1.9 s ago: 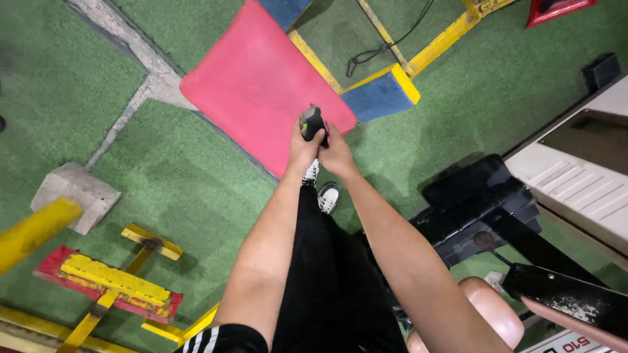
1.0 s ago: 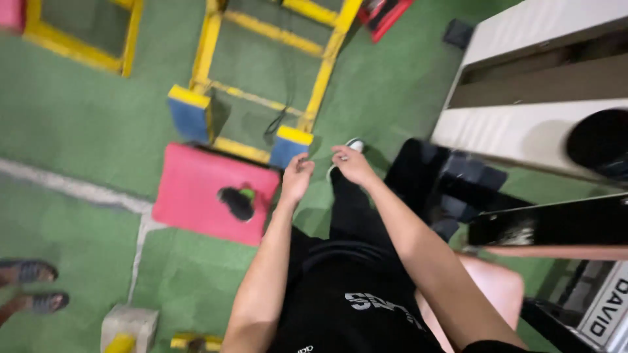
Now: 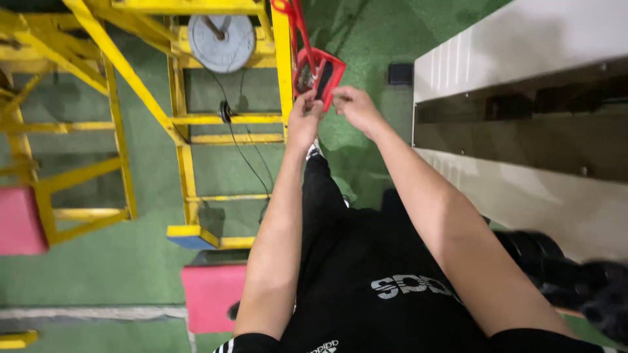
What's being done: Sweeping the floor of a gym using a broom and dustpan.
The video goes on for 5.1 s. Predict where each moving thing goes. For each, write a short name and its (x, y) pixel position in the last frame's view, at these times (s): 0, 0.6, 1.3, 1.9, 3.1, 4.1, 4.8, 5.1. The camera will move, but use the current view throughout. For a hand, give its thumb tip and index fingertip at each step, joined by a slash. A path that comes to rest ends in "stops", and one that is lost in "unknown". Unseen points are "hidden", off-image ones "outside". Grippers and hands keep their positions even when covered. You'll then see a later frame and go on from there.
red long-handled dustpan: (318, 75) (318, 75) (318, 64) (314, 74) (382, 4) outside outside outside
red broom with black bristles: (306, 47) outside outside outside outside outside outside outside
left hand: (319, 103)/(315, 92) (292, 28)/outside (301, 35)/(297, 24) (299, 35)/(299, 28) outside outside outside outside
right hand: (335, 101)/(331, 93) outside (302, 9)/outside outside outside outside outside outside

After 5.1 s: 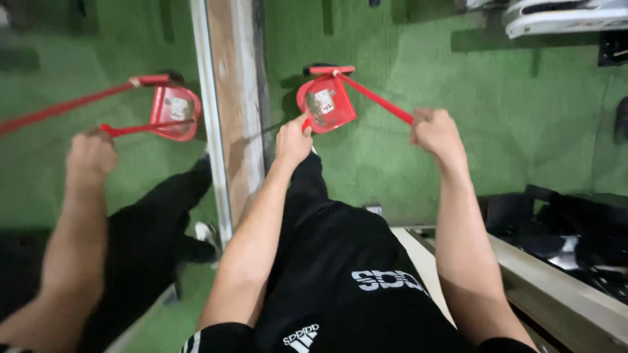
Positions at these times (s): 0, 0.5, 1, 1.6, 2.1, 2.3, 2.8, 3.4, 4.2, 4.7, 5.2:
red long-handled dustpan: (326, 103) (325, 3) outside outside outside outside outside outside outside outside outside
red broom with black bristles: (369, 93) (374, 11) outside outside outside outside outside outside outside outside outside
left hand: (307, 129)/(309, 112) (313, 29)/(314, 14) outside outside outside outside outside outside outside outside outside
right hand: (420, 124)/(412, 118) (413, 48)/(410, 51) outside outside outside outside outside outside outside outside outside

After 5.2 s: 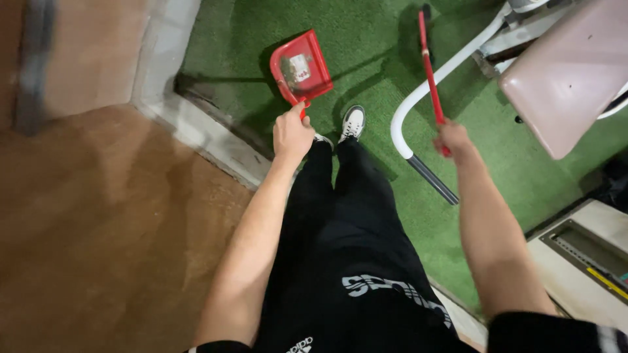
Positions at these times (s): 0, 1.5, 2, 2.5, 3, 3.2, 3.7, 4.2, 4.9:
red long-handled dustpan: (300, 68) outside outside outside outside outside outside outside outside
red broom with black bristles: (432, 83) (459, 17) (524, 1) outside outside outside outside outside outside
left hand: (305, 120)/(303, 102) outside outside outside outside outside outside outside outside
right hand: (437, 127)/(433, 121) (441, 67)/(438, 63) (520, 60)/(513, 53) (452, 13)/(449, 8) outside outside outside outside outside

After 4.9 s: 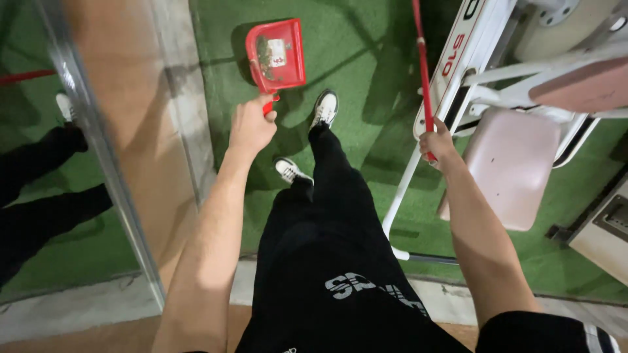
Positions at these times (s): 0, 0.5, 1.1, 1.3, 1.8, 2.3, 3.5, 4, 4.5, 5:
red long-handled dustpan: (276, 56) (308, 9) outside outside outside outside outside outside outside outside
red broom with black bristles: (425, 74) (334, 85) (412, 46) (321, 68) (392, 13) (259, 36) outside outside outside outside
left hand: (270, 114)/(272, 96) (327, 54)/(328, 40) (284, 48)/(284, 29) (287, 42)/(286, 27) outside outside outside outside outside outside
right hand: (422, 138)/(432, 118) (358, 141)/(356, 124) (400, 107)/(407, 98) (336, 120)/(340, 108) (393, 80)/(403, 61) (275, 96)/(284, 82) (362, 48)/(369, 28) outside outside outside

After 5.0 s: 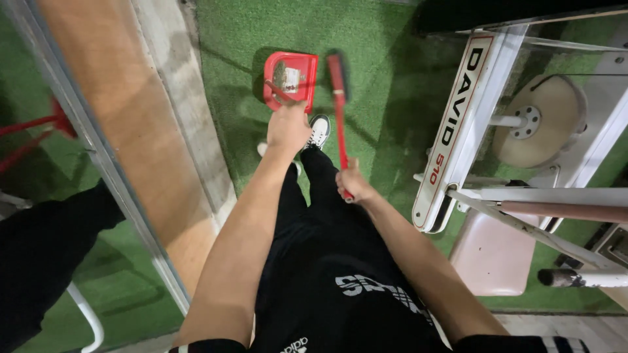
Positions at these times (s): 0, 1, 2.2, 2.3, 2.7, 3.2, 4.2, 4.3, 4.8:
red long-handled dustpan: (290, 80) (160, 6) (198, 11) (232, 14) (381, 53) (431, 75) (450, 113) (448, 113) (441, 109)
red broom with black bristles: (341, 126) (293, 63) (286, 78) (323, 87) (410, 133) (423, 131) (384, 156) (390, 155) (390, 183)
left hand: (305, 119)/(305, 104) (144, 45)/(144, 30) (222, 62)/(221, 51) (245, 69)/(246, 60) (350, 98)/(355, 87) (411, 124)/(411, 112) (427, 149)/(430, 140) (427, 147)/(429, 138) (412, 139)/(416, 130)
right hand: (347, 173)/(354, 158) (276, 117)/(291, 107) (295, 155)/(302, 131) (319, 162)/(328, 140) (375, 176)/(392, 168) (386, 155)/(400, 152) (357, 183)/(360, 183) (365, 194)/(362, 194) (362, 196)/(360, 197)

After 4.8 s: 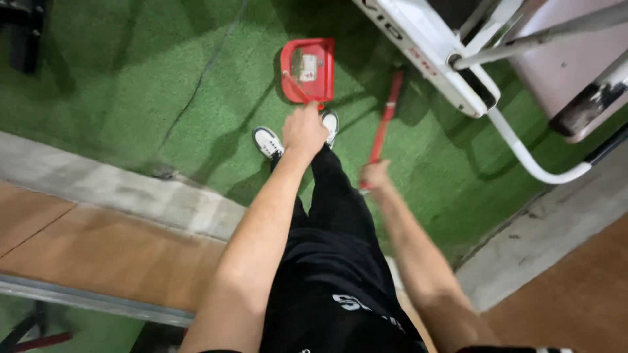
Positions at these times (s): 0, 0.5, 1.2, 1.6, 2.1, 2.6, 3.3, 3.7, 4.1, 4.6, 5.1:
red long-handled dustpan: (307, 71) (247, 75) (57, 149) outside outside outside outside outside outside outside outside
red broom with black bristles: (383, 127) (321, 122) (185, 60) (147, 49) (106, 72) (91, 131) outside outside outside (38, 162) (25, 68)
left hand: (319, 118)/(315, 106) (235, 144)/(234, 128) (89, 191)/(82, 184) (27, 181)/(28, 175) outside (7, 174)/(8, 175) outside outside outside outside outside
right hand: (373, 163)/(373, 165) (365, 184)/(361, 160) (232, 85)/(227, 66) (183, 90)/(184, 89) (150, 87)/(151, 88) (135, 138)/(139, 145) outside (36, 145)/(38, 138) outside (72, 164)/(73, 150) (82, 108)/(88, 87)

